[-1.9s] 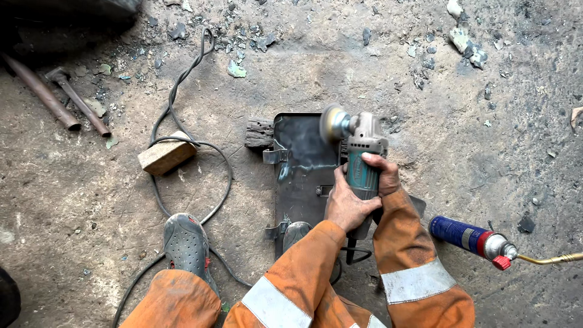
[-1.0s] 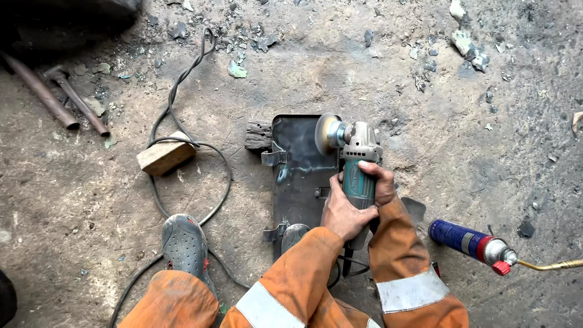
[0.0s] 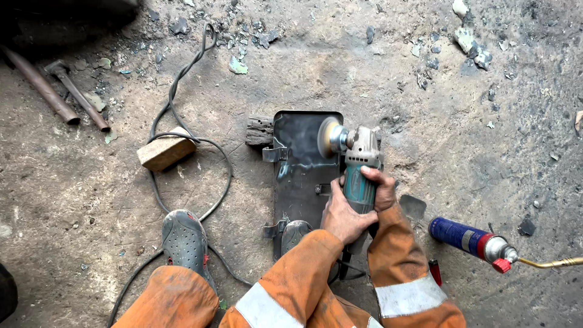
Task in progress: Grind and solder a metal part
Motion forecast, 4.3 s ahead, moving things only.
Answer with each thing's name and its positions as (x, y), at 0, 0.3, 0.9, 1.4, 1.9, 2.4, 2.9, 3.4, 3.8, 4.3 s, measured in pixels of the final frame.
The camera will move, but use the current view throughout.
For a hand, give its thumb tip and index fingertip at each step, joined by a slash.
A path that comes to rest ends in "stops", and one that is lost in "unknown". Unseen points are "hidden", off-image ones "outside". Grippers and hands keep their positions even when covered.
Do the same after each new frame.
teal angle grinder with wire brush: (360, 178) (368, 172) (347, 207) (350, 158) (345, 149) (351, 149) (352, 151) (351, 151) (353, 151) (396, 171)
left hand: (378, 214)/(346, 181) (381, 207)/(353, 173) (372, 237)/(344, 205) (378, 181)/(346, 171) (373, 171)/(347, 166) (369, 168)/(349, 163) (368, 171)/(352, 165) (368, 171)/(349, 164) (371, 174)/(344, 166) (418, 208)/(382, 177)
right hand: (355, 171)/(347, 161) (367, 163)/(361, 157) (333, 197)/(339, 200) (340, 146)/(342, 156) (330, 132)/(336, 146) (341, 133)/(347, 145) (342, 138)/(351, 148) (340, 136)/(347, 146) (345, 129)/(348, 138) (391, 148)/(389, 158)

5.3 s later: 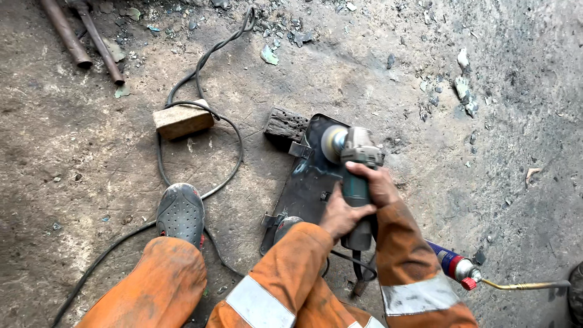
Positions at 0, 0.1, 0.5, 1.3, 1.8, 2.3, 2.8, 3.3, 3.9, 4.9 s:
teal angle grinder with wire brush: (357, 180) (350, 187) (354, 208) (330, 225) (354, 224) (397, 249) (388, 254) (360, 243) (384, 243) (323, 207)
dark metal lid with hinges: (311, 185) (311, 185) (311, 185) (311, 185) (311, 185) (309, 180) (317, 171) (313, 175) stops
left hand: (377, 209)/(353, 187) (370, 215)/(348, 194) (366, 239)/(355, 209) (353, 257)/(338, 223) (331, 247)/(316, 220) (259, 197)/(260, 185) (295, 153)/(308, 134) (376, 285)/(359, 247) (412, 295)/(385, 242) (342, 239)/(331, 218)
right hand: (347, 167)/(349, 168) (336, 171)/(341, 174) (341, 196)/(349, 190) (310, 221)/(319, 215) (339, 208)/(350, 210) (386, 232)/(394, 233) (379, 241)/(385, 242) (348, 233)/(353, 239) (368, 235)/(376, 236) (308, 193)/(316, 198)

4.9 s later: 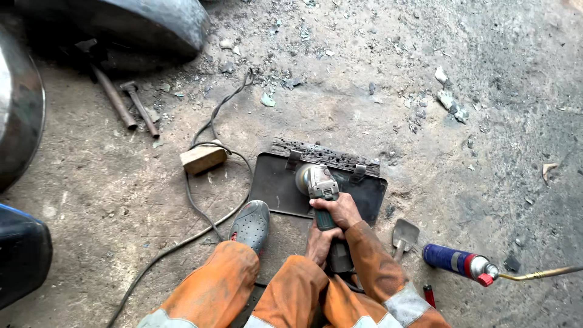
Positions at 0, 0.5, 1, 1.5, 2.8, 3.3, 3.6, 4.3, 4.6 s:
teal angle grinder with wire brush: (325, 211) (334, 210) (347, 215) (338, 217) (330, 209) (329, 209) (347, 212) (352, 217) (359, 204)
left hand: (345, 236)/(335, 221) (352, 235)/(343, 220) (365, 240)/(355, 225) (357, 239)/(346, 225) (351, 231)/(342, 218) (352, 230)/(340, 218) (368, 234)/(358, 221) (376, 243)/(357, 227) (378, 233)/(354, 212)
right hand: (311, 200)/(320, 205) (319, 198)/(328, 204) (334, 202)/(342, 209) (326, 209)/(332, 213) (316, 198)/(325, 204) (316, 196)/(323, 203) (335, 199)/(342, 206) (340, 205)/(345, 212) (344, 193)/(346, 196)

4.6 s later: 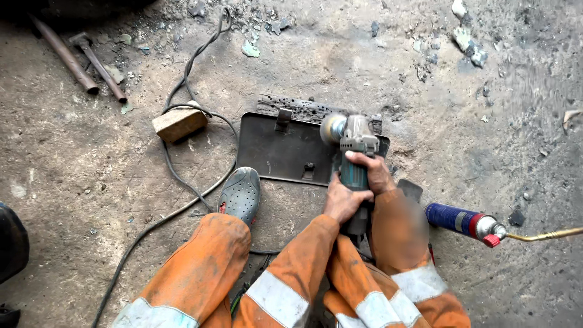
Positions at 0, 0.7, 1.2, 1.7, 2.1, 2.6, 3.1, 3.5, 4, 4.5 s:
teal angle grinder with wire brush: (355, 167) (370, 200) (361, 179) (361, 173) (362, 177) (362, 177) (360, 194) (369, 190) (366, 185) (363, 182)
left hand: (376, 199)/(351, 175) (391, 226)/(359, 206) (393, 204)/(361, 185) (386, 202)/(359, 184) (385, 205)/(357, 186) (384, 210)/(353, 188) (392, 218)/(344, 194) (393, 216)/(358, 196) (393, 216)/(357, 192) (386, 212)/(355, 186)
right hand: (338, 156)/(341, 159) (365, 189)/(359, 183) (350, 167)/(355, 172) (344, 163)/(351, 164) (348, 165)/(352, 166) (347, 166)/(350, 166) (343, 184)/(347, 182) (359, 178)/(357, 175) (357, 170)/(355, 172) (351, 171)/(351, 175)

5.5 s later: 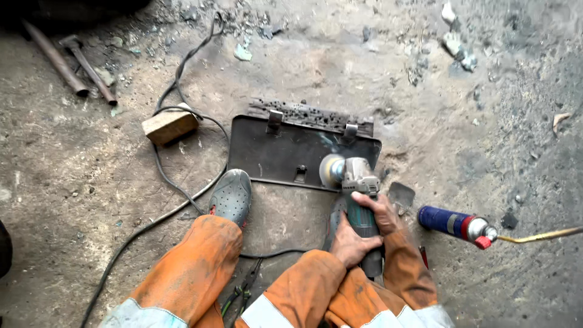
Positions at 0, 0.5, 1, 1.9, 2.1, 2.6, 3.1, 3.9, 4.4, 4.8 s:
teal angle grinder with wire brush: (360, 210) (437, 224) (427, 224) outside outside outside outside outside stops
red lighter: (424, 257) (424, 257) (424, 257) (424, 257) (424, 257) (424, 257) (424, 257) (424, 257) (475, 269) (477, 245)
left hand: (386, 240)/(356, 217) (354, 275)/(357, 263) (322, 248)/(327, 237) outside/(465, 318) outside/(492, 308) outside/(448, 300) (404, 277)/(408, 259) (354, 221)/(356, 212) (352, 225)/(358, 219) (370, 230)/(375, 223)
right hand: (351, 196)/(354, 198) (425, 232)/(440, 206) (420, 225)/(428, 206) outside outside (486, 320)/(473, 320) (455, 324)/outside (448, 304)/(483, 314) (459, 263)/(472, 265) (463, 233)/(488, 223)

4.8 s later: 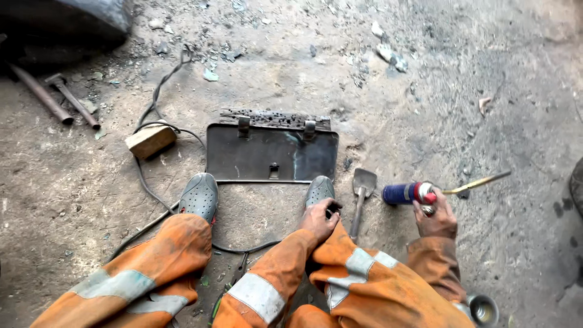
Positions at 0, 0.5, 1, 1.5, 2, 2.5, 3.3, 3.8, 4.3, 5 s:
blue gas canister torch: (410, 193) (367, 199) (280, 249) (271, 250) (274, 254) (278, 250) (361, 201) (328, 212) stops
red lighter: (427, 210) (393, 215) (298, 243) (300, 212) (291, 180) (358, 200) (375, 223) (391, 245) stops
left hand: (337, 213)/(341, 206) (361, 223)/(354, 170) (297, 252)/(290, 231) (284, 249)/(281, 229) (285, 253)/(281, 238) (292, 248)/(286, 232) (373, 198)/(349, 180) (327, 207)/(325, 189) (322, 206)/(321, 196) (321, 201)/(321, 193)
right hand: (415, 202)/(431, 188) (380, 199)/(381, 188) (292, 246)/(277, 235) (286, 230)/(278, 209) (290, 170)/(294, 188) (328, 246)/(331, 242) (348, 225)/(360, 194) (319, 226)/(332, 204) (314, 229)/(330, 202) (298, 250)/(314, 222)

